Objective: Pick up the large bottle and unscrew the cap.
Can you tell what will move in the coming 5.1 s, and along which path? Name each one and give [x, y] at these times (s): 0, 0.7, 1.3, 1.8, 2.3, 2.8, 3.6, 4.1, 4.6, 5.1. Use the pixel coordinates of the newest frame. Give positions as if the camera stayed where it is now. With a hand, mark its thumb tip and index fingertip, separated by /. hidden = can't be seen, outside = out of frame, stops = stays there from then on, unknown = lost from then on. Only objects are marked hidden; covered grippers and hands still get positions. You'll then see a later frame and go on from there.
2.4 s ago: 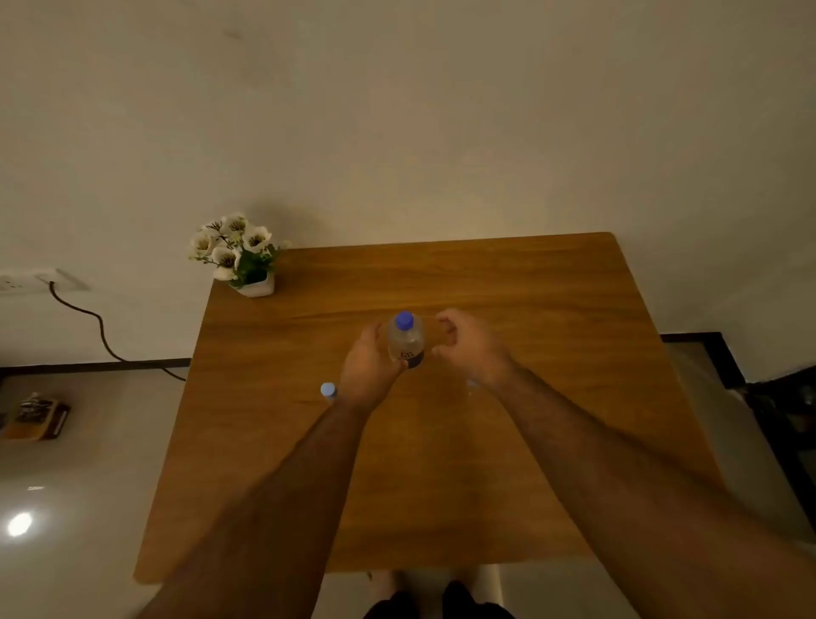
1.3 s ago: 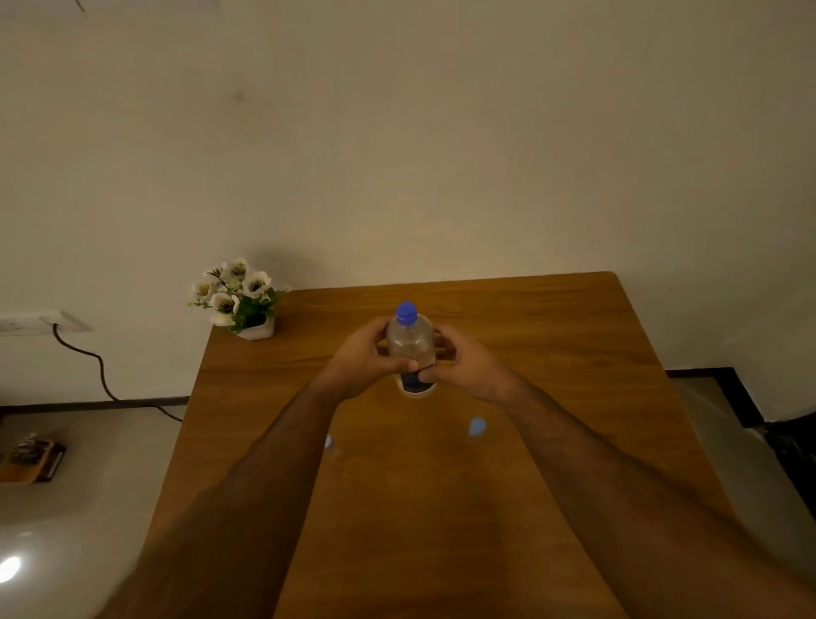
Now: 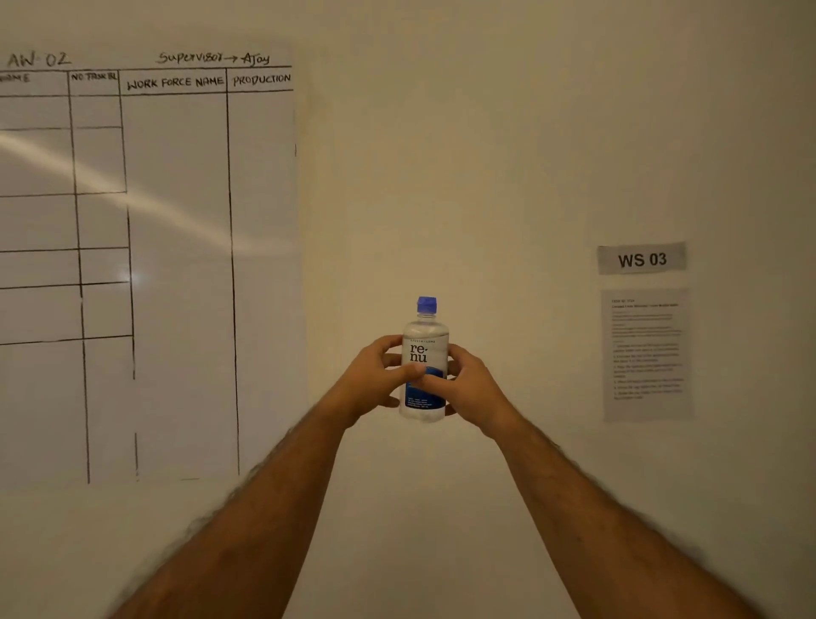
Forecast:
large clear bottle with blue label: [425, 368] [420, 351] [426, 374] [427, 390] [428, 397] [432, 398] [433, 404] [429, 415] [430, 420] [430, 426]
dark blue bottle cap: [427, 305] [417, 286] [422, 306] [424, 325] [425, 332] [430, 332] [432, 339] [425, 352] [429, 349] [426, 359]
left hand: [423, 364]/[409, 335] [423, 344]/[406, 322] [425, 275]/[401, 283] [441, 317]/[425, 317] [446, 323]/[417, 335] [429, 324]/[442, 322] [433, 333]/[441, 325] [453, 342]/[415, 346] [434, 357]/[437, 346] [437, 343]/[435, 346]
right hand: [413, 375]/[428, 348] [405, 360]/[423, 328] [410, 384]/[431, 350] [410, 401]/[431, 364] [411, 407]/[433, 369] [415, 409]/[438, 372] [416, 416]/[438, 378] [411, 427]/[434, 388] [414, 433]/[436, 392] [414, 438]/[436, 399]

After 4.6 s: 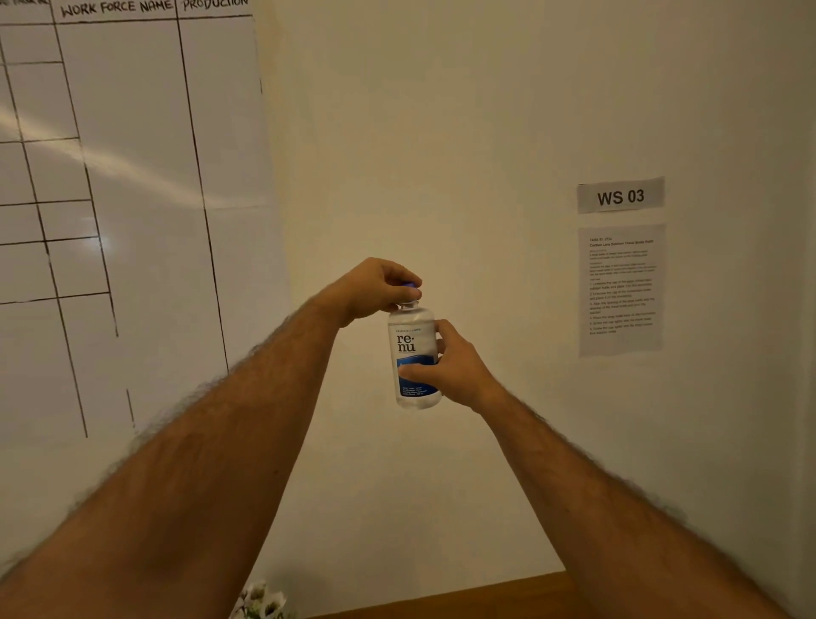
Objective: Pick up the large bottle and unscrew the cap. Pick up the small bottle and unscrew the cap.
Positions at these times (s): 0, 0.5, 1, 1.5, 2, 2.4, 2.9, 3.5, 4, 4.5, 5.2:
large clear bottle with blue label: [414, 356] [414, 362] [414, 368] [414, 374] [412, 390] [409, 423] [405, 504] [410, 602] outside outside outside
dark blue bottle cap: [411, 288] [409, 298] [411, 305] [412, 308] [400, 325] [378, 380] [372, 494] [373, 618] outside outside outside
left hand: [415, 295]/[419, 286] [418, 281]/[417, 286] [413, 304]/[414, 297] [417, 306]/[413, 304] [401, 315]/[401, 320] [375, 368]/[379, 372] [370, 495]/[370, 484] outside/[371, 607] outside outside outside
right hand: [399, 368]/[419, 330] [400, 373]/[420, 337] [400, 380]/[419, 343] [399, 387]/[420, 350] [397, 406]/[419, 366] [394, 442]/[414, 398] [390, 532]/[411, 482] outside/[418, 576] outside outside outside

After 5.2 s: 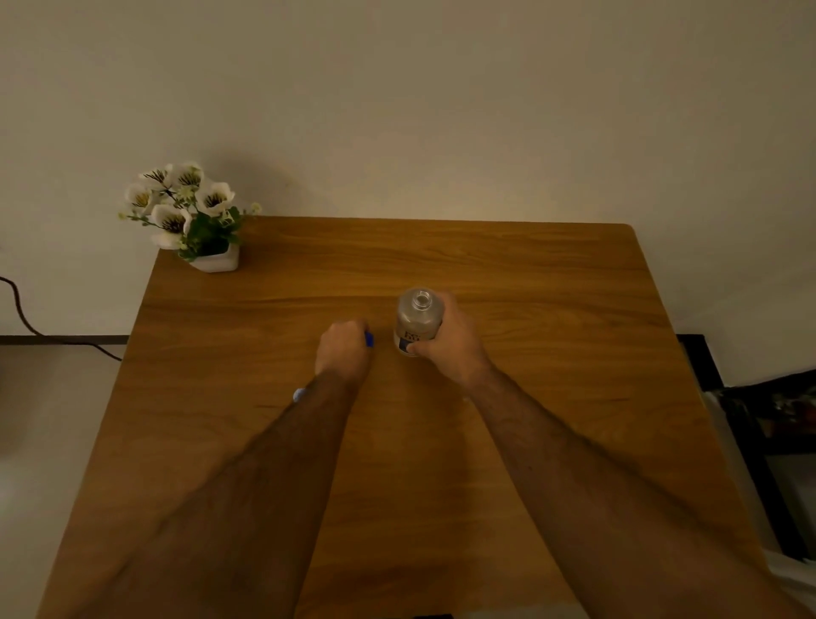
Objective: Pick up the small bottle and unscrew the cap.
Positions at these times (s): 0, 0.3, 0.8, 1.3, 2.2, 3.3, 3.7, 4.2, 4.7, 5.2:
small clear bottle: [479, 399] [479, 399] [479, 399] [479, 399] [476, 357] hidden hidden hidden hidden hidden
small light blue cap: [486, 389] [486, 389] [486, 389] [486, 389] [474, 330] hidden hidden hidden hidden hidden
left hand: [363, 341]/[364, 326] [360, 344]/[356, 317] [425, 388]/[427, 369] [471, 397]/[471, 366] [479, 347]/[481, 342] unknown
right hand: [404, 352]/[427, 298] [418, 354]/[435, 304] [515, 349]/[506, 331] [501, 404]/[497, 378] [467, 364]/[479, 349] unknown

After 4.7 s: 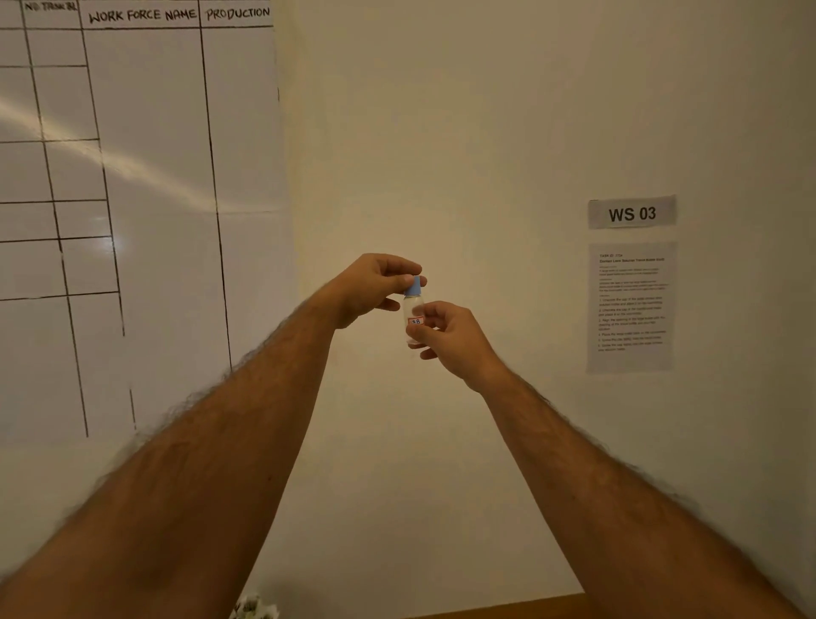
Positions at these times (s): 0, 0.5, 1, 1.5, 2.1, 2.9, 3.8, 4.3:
small clear bottle: [414, 318] [412, 324] [415, 330] [419, 330] [422, 336] [422, 354] [499, 585] outside
small light blue cap: [413, 286] [412, 295] [415, 298] [418, 296] [420, 302] [407, 315] [453, 608] outside
left hand: [410, 276]/[420, 269] [414, 285]/[411, 281] [409, 270]/[422, 284] [412, 295]/[411, 284] [406, 297]/[415, 290] [406, 305]/[410, 313] outside/[458, 612] outside
right hand: [409, 324]/[415, 310] [405, 332]/[416, 318] [408, 336]/[419, 325] [412, 338]/[422, 325] [414, 342]/[424, 330] [414, 367]/[425, 353] [491, 594]/[501, 590] outside

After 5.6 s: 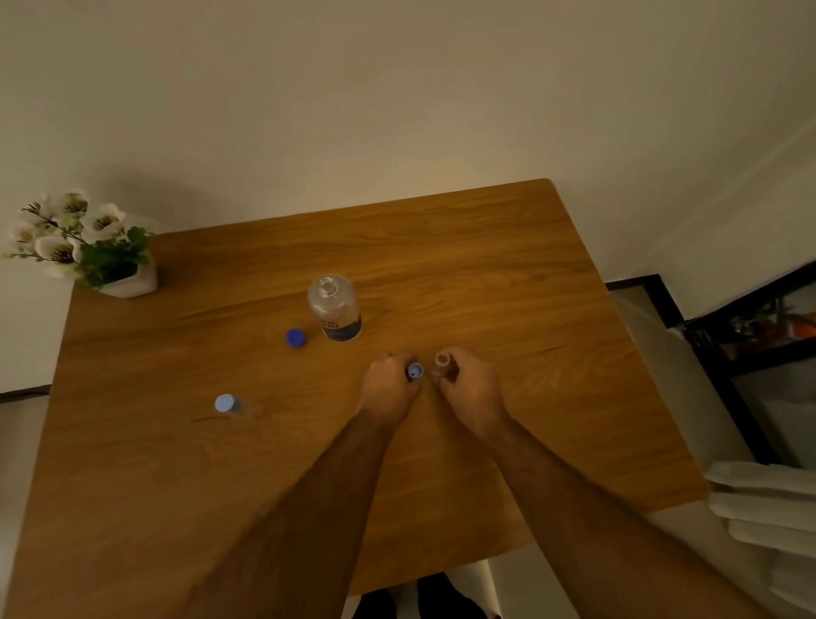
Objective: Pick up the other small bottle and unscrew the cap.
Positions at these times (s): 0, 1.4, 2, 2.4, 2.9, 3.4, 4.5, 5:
small clear bottle: [246, 410] [246, 410] [249, 399] [222, 264] outside hidden hidden hidden
small light blue cap: [227, 403] [227, 403] [239, 383] [200, 226] hidden hidden hidden hidden
left hand: [416, 374]/[418, 357] [238, 428]/[216, 383] [246, 399]/[245, 388] [217, 262]/[220, 239] outside unknown
right hand: [435, 373]/[434, 362] [277, 392]/[265, 366] [249, 408]/[250, 395] [219, 276]/[225, 257] outside unknown

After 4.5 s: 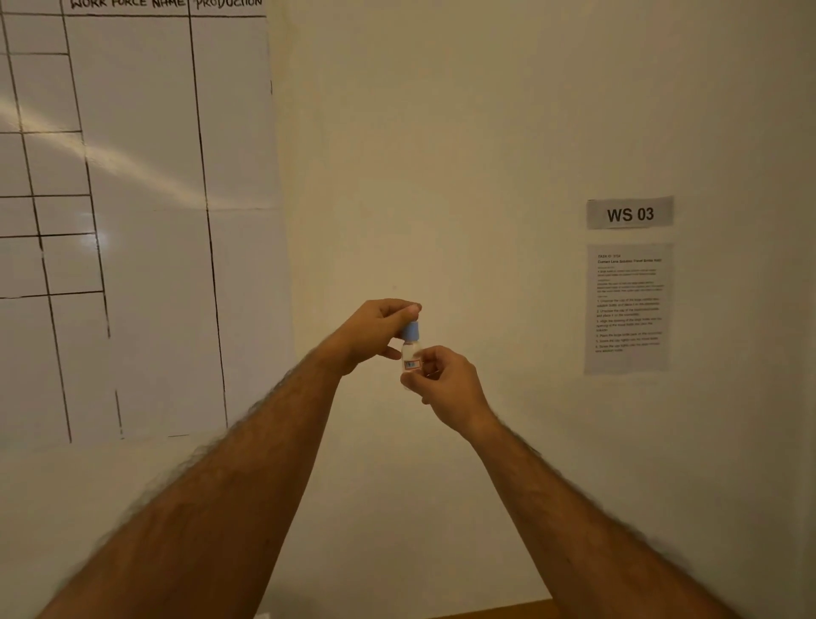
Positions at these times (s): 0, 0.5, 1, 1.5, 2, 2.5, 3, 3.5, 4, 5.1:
small clear bottle: [411, 361] [411, 365] [412, 360] [408, 360] [410, 362] [408, 362] [404, 394] [376, 500] outside outside
small light blue cap: [411, 331] [410, 337] [412, 329] [408, 331] [409, 331] [401, 328] [364, 381] [335, 500] outside outside
left hand: [414, 308]/[421, 308] [422, 323]/[414, 321] [406, 319]/[419, 313] [426, 317]/[415, 308] [414, 323]/[416, 315] [406, 313]/[403, 320] [362, 380]/[361, 376] [339, 502]/[339, 491] outside outside
right hand: [401, 371]/[412, 359] [403, 374]/[412, 360] [402, 372]/[411, 358] [398, 373]/[409, 360] [401, 374]/[413, 360] [398, 382]/[410, 366] [395, 414]/[405, 399] [368, 523]/[379, 507] outside outside

